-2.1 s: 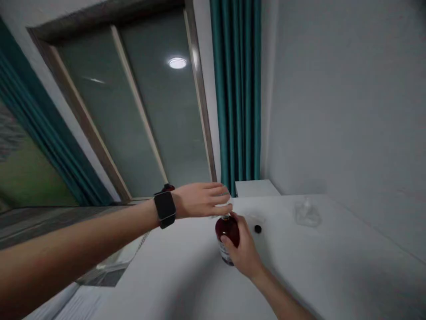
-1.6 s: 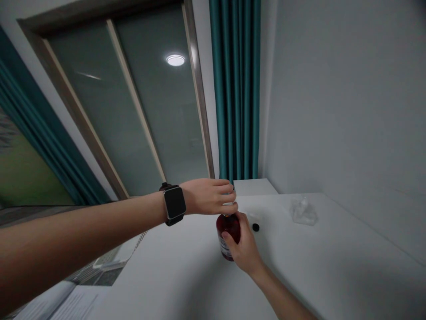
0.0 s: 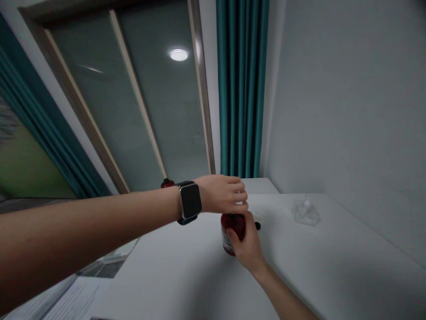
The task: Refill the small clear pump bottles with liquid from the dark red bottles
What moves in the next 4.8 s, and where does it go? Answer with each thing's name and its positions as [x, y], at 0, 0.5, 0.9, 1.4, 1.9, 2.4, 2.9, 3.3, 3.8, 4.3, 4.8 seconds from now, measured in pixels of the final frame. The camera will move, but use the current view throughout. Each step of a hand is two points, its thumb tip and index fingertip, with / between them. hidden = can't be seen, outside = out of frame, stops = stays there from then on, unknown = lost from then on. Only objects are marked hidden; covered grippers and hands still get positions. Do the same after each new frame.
dark red bottle: [232, 231] [227, 236] [226, 237] [228, 235] [226, 227] stops
small black bottle cap: [258, 226] [258, 226] [258, 226] [258, 226] [258, 226] [258, 226] [255, 223] [238, 209] [224, 208] [221, 210] [219, 214]
clear square bottle: hidden [214, 211] [209, 211] [199, 215] [195, 215] [198, 215] [198, 220] [197, 218] [190, 213] stops
left hand: [240, 204]/[241, 210] [211, 214]/[228, 206] [207, 221]/[217, 204] [204, 222]/[199, 208] [203, 225]/[197, 214] [203, 227]/[197, 214] [203, 229]/[197, 215] [203, 228]/[199, 214] [199, 223]/[198, 207] [221, 225]/[223, 206] [223, 230]/[218, 209]
right hand: [229, 226]/[235, 210] [224, 234]/[232, 214] [223, 236]/[230, 216] [225, 232]/[233, 211] [226, 226]/[231, 210] [260, 217]/[259, 217] [256, 226]/[252, 223] [240, 208]/[242, 208] [227, 211]/[225, 208] [228, 213]/[223, 210] [225, 221]/[222, 214]

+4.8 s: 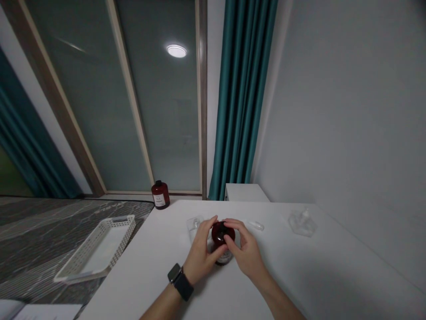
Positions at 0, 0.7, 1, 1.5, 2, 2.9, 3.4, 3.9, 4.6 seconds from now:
left hand: [224, 245]/[218, 220] [223, 243]/[221, 221] [222, 242]/[219, 221] [218, 231]/[220, 220] [224, 227]/[226, 224] [231, 226]/[224, 225] stops

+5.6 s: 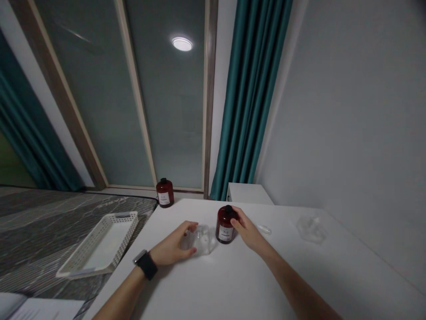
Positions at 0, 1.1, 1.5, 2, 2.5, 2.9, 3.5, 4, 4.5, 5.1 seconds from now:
dark red bottle: [226, 226] [180, 195] stops
small black bottle cap: [228, 209] [179, 182] stops
clear square bottle: [202, 240] [201, 242] [201, 242] [201, 242] [201, 242] [201, 242] [201, 242] [201, 241] [207, 240] [228, 241]
left hand: [194, 251]/[199, 227] [172, 227]/[172, 223] [172, 227]/[172, 222] [173, 227]/[173, 221] [172, 227]/[173, 221] [173, 227]/[173, 221] [175, 223]/[178, 222] [196, 249]/[198, 226] [198, 248]/[200, 230] [223, 252]/[222, 224]
right hand: [231, 219]/[228, 208] [183, 191]/[185, 183] [185, 210]/[188, 186] [184, 211]/[185, 193] [183, 211]/[185, 194] [183, 210]/[184, 195] [194, 215]/[192, 202] [209, 226]/[203, 220] [228, 236]/[222, 231] [263, 228]/[259, 221]

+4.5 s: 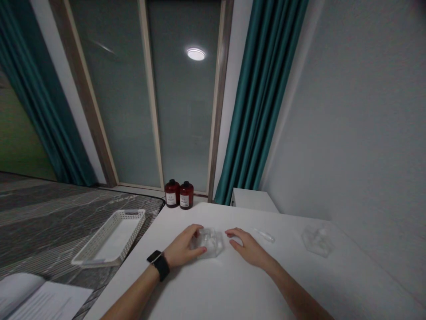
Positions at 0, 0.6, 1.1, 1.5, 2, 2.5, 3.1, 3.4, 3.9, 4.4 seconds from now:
clear square bottle: [210, 243] [231, 245] [230, 246] [230, 244] [229, 242] [230, 252] stops
clear pump head with tube: [266, 236] [266, 236] [266, 235] [258, 233] [252, 240] [242, 242] stops
left hand: [202, 249]/[204, 231] [226, 255]/[226, 228] [223, 252]/[222, 230] [225, 251]/[223, 231] [229, 256]/[227, 230] [235, 265]/[233, 240] stops
right hand: [231, 240]/[225, 234] [267, 235]/[263, 228] [268, 240]/[265, 234] [259, 234]/[255, 227] [256, 242]/[251, 227] [242, 247]/[245, 227] [242, 251]/[244, 226] [241, 251]/[242, 228] [241, 250]/[238, 232] [241, 250]/[237, 239]

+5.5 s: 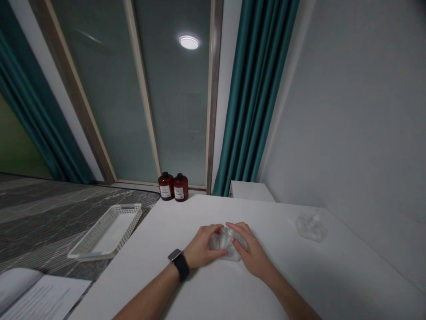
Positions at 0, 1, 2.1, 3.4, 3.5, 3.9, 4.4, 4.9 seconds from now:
right hand: [233, 238]/[225, 224] [229, 240]/[223, 231] [232, 243]/[233, 217] [231, 239]/[230, 219] [230, 239]/[230, 220] [230, 238]/[229, 220] [229, 239]/[230, 217] [230, 239]/[228, 222]

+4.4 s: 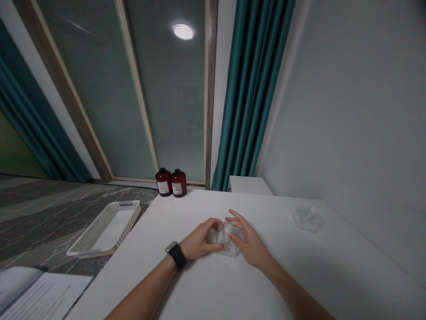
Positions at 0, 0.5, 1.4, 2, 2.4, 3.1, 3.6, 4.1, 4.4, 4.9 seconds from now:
clear square bottle: [224, 239] [222, 237] [225, 236] [225, 236] [225, 235] [228, 234] [228, 234] [225, 231] [223, 229] [221, 230]
clear pump head with tube: [228, 228] [227, 227] [226, 228] [226, 228] [225, 227] [226, 225] [226, 226] [225, 223] stops
clear hexagonal pump bottle: [308, 219] [308, 219] [308, 219] [308, 219] [308, 219] [308, 219] [304, 217] [250, 228] [244, 231] [243, 232]
left hand: [224, 249]/[224, 226] [224, 247]/[222, 226] [226, 245]/[224, 225] [227, 247]/[225, 224] [225, 245]/[224, 224] [224, 240]/[224, 222] [224, 240]/[224, 222] [222, 239]/[222, 217] [221, 238]/[221, 215] [214, 237]/[214, 219]
right hand: [228, 232]/[228, 211] [229, 232]/[227, 216] [227, 239]/[225, 224] [228, 237]/[225, 226] [228, 239]/[228, 219] [288, 225]/[286, 221] [300, 223]/[302, 214] [260, 244]/[247, 230] [253, 248]/[240, 235] [250, 243]/[249, 226]

